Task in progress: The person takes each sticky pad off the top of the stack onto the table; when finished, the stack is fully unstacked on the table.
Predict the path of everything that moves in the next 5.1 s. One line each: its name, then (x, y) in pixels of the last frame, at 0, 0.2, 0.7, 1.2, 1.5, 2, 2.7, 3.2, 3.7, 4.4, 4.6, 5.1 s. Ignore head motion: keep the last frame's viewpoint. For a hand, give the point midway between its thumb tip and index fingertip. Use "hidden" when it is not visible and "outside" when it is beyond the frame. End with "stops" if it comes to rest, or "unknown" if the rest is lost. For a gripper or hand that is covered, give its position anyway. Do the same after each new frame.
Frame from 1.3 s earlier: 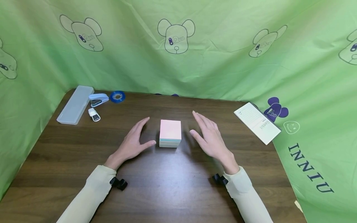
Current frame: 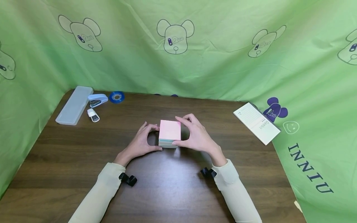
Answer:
pink sticky note pad: (170, 130) (170, 130) (170, 130) (170, 128) (174, 126) (185, 118) (191, 112) (188, 112) (188, 113) (186, 108) stops
right hand: (176, 131) (176, 132) (176, 133) (176, 131) (180, 128) (190, 120) (196, 114) (193, 113) (195, 113) (193, 108) (192, 107) (190, 106)

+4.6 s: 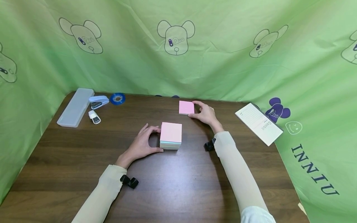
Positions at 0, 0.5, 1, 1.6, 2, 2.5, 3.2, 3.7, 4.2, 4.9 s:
pink sticky note pad: (171, 132) (171, 132) (171, 132) (171, 132) (171, 132) (171, 132) (171, 132) (171, 133) (174, 131) (186, 122)
right hand: (193, 108) (191, 107) (193, 107) (194, 107) (196, 109) (189, 117) (176, 134) (175, 135) (178, 133) (191, 123)

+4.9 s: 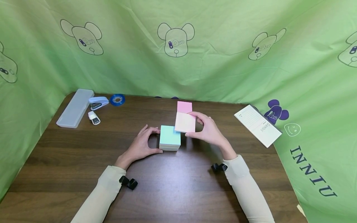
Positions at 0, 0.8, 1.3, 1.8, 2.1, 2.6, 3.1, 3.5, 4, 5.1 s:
pink sticky note pad: (185, 123) (199, 118) (201, 119) (201, 119) (201, 115) (201, 110) stops
right hand: (190, 124) (203, 120) (205, 120) (205, 121) (206, 117) (205, 113) (205, 112) (205, 112) (197, 115) (175, 134)

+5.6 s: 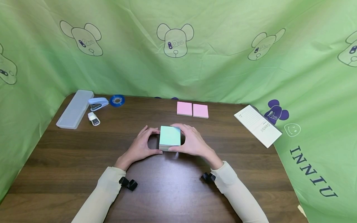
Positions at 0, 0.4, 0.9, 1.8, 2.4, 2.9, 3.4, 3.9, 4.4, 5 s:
mint green sticky note pad: (170, 136) (170, 135) (177, 133) (202, 127) (215, 123) (217, 122) (217, 122) (217, 119) (217, 113) (217, 112)
right hand: (172, 138) (172, 138) (179, 135) (204, 128) (217, 125) (221, 124) (220, 124) (223, 124) (222, 118) (221, 116)

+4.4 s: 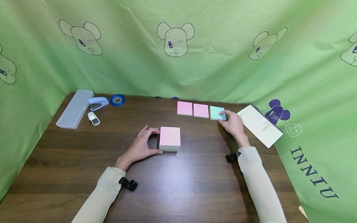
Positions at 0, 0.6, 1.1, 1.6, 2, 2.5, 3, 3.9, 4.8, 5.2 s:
pink sticky note pad: (170, 136) (170, 136) (170, 136) (170, 136) (170, 136) (170, 136) (170, 136) (170, 136) (178, 129) (188, 123)
right hand: (223, 118) (222, 116) (221, 116) (215, 118) (208, 119) (194, 124) (181, 131) (173, 139) (181, 131) (191, 124)

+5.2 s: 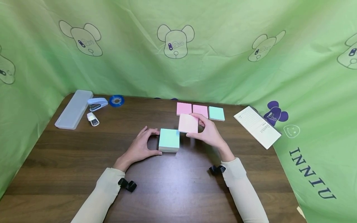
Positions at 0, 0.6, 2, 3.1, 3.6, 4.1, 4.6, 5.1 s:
right hand: (191, 126) (190, 125) (190, 126) (189, 123) (183, 131) (176, 139) stops

